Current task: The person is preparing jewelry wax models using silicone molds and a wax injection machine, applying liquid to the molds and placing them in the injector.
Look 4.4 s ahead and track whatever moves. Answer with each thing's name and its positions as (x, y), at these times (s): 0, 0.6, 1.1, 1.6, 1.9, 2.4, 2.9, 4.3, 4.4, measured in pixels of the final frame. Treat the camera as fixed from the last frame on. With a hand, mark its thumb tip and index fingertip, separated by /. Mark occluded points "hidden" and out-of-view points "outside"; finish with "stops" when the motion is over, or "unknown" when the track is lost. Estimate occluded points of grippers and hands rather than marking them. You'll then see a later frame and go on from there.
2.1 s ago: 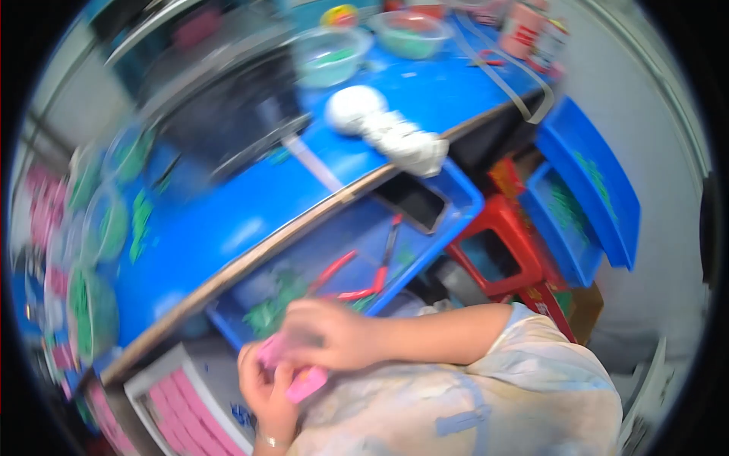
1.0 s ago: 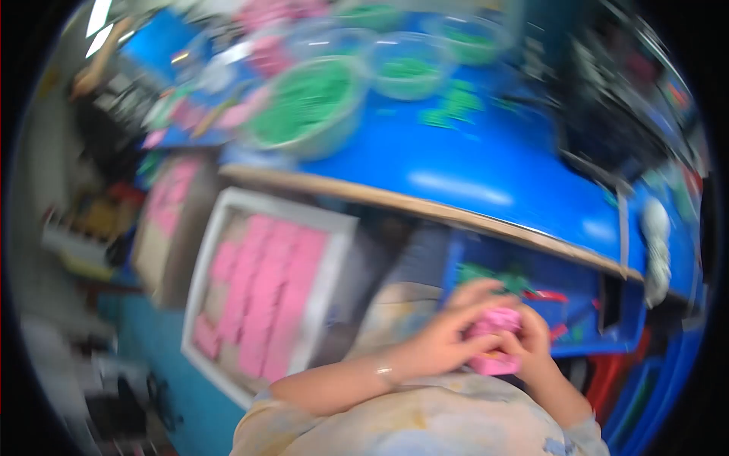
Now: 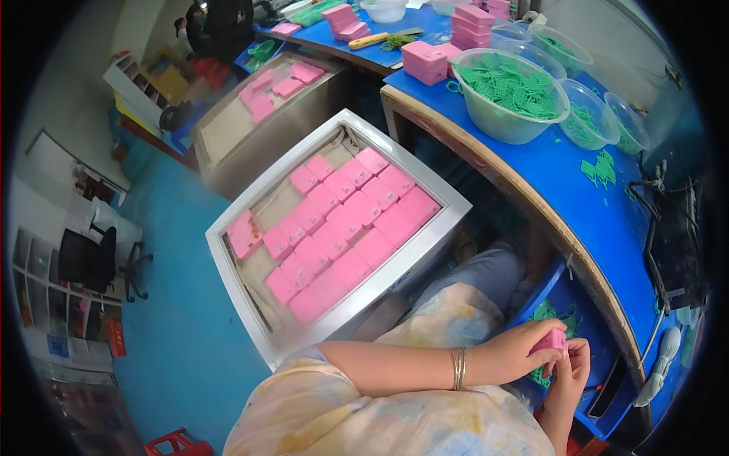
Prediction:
small pink silicone mold: (550, 342) (543, 332) (538, 340) (549, 361) (543, 363) (532, 351) (529, 336) (602, 251) (604, 250)
left hand: (555, 356)/(562, 328) (540, 349)/(559, 317) (540, 362)/(560, 316) (528, 370)/(570, 331) (529, 375)/(577, 342) (515, 367)/(560, 333) (509, 355)/(546, 317) (378, 299)/(367, 267) (379, 298)/(368, 266)
right hand: (561, 348)/(564, 346) (554, 342)/(555, 320) (557, 329)/(544, 317) (567, 345)/(553, 316) (550, 348)/(543, 324) (536, 341)/(526, 319) (513, 333)/(518, 315) (585, 261)/(618, 225) (586, 261)/(618, 228)

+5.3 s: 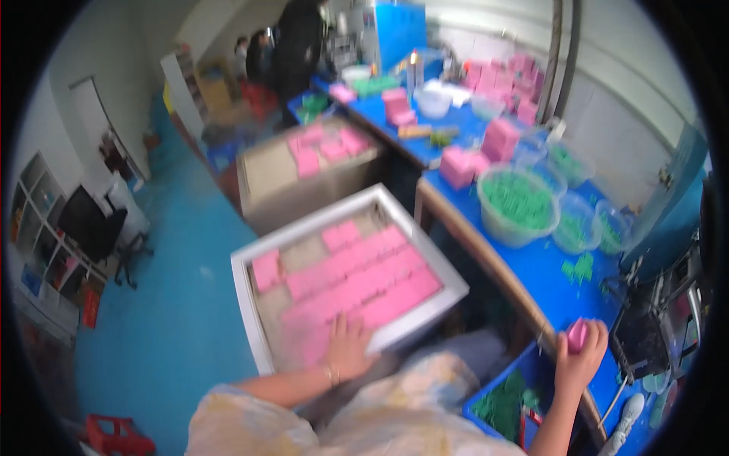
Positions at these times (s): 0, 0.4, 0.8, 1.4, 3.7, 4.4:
small pink silicone mold: (578, 336) (577, 334) (576, 338) (576, 335) (568, 325) (588, 334)
left hand: (377, 355)/(372, 326) (377, 353)/(373, 325) (347, 371)/(346, 341) (320, 381)/(320, 353) (307, 360)/(304, 331) (303, 339)/(289, 309)
right hand: (565, 337)/(587, 322) (571, 334)/(590, 321) (568, 340)/(590, 324) (569, 339)/(588, 321) (612, 373)/(609, 362) (593, 341)/(601, 322)

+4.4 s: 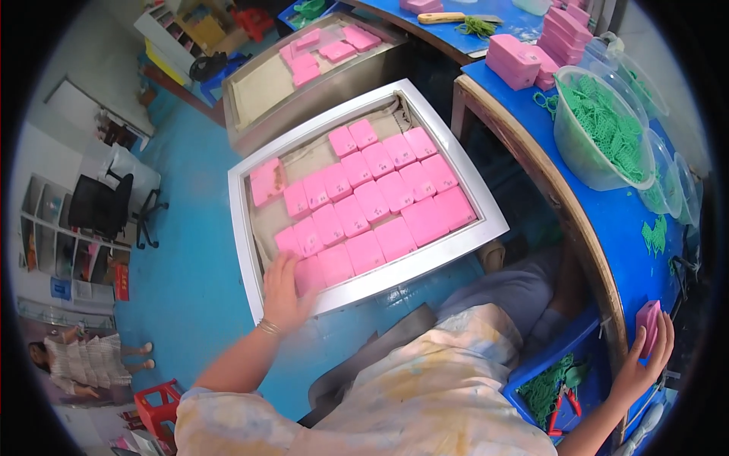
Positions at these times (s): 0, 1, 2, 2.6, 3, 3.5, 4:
wide pink silicone mold: (268, 181) (268, 181) (269, 181) (233, 183) (240, 184) (271, 188) (272, 187)
left hand: (316, 292)/(295, 257) (333, 198)/(318, 171) (278, 204)/(267, 196) (217, 183)/(234, 174) (245, 184)/(236, 184) (308, 214)/(288, 185) (315, 218)/(289, 200)

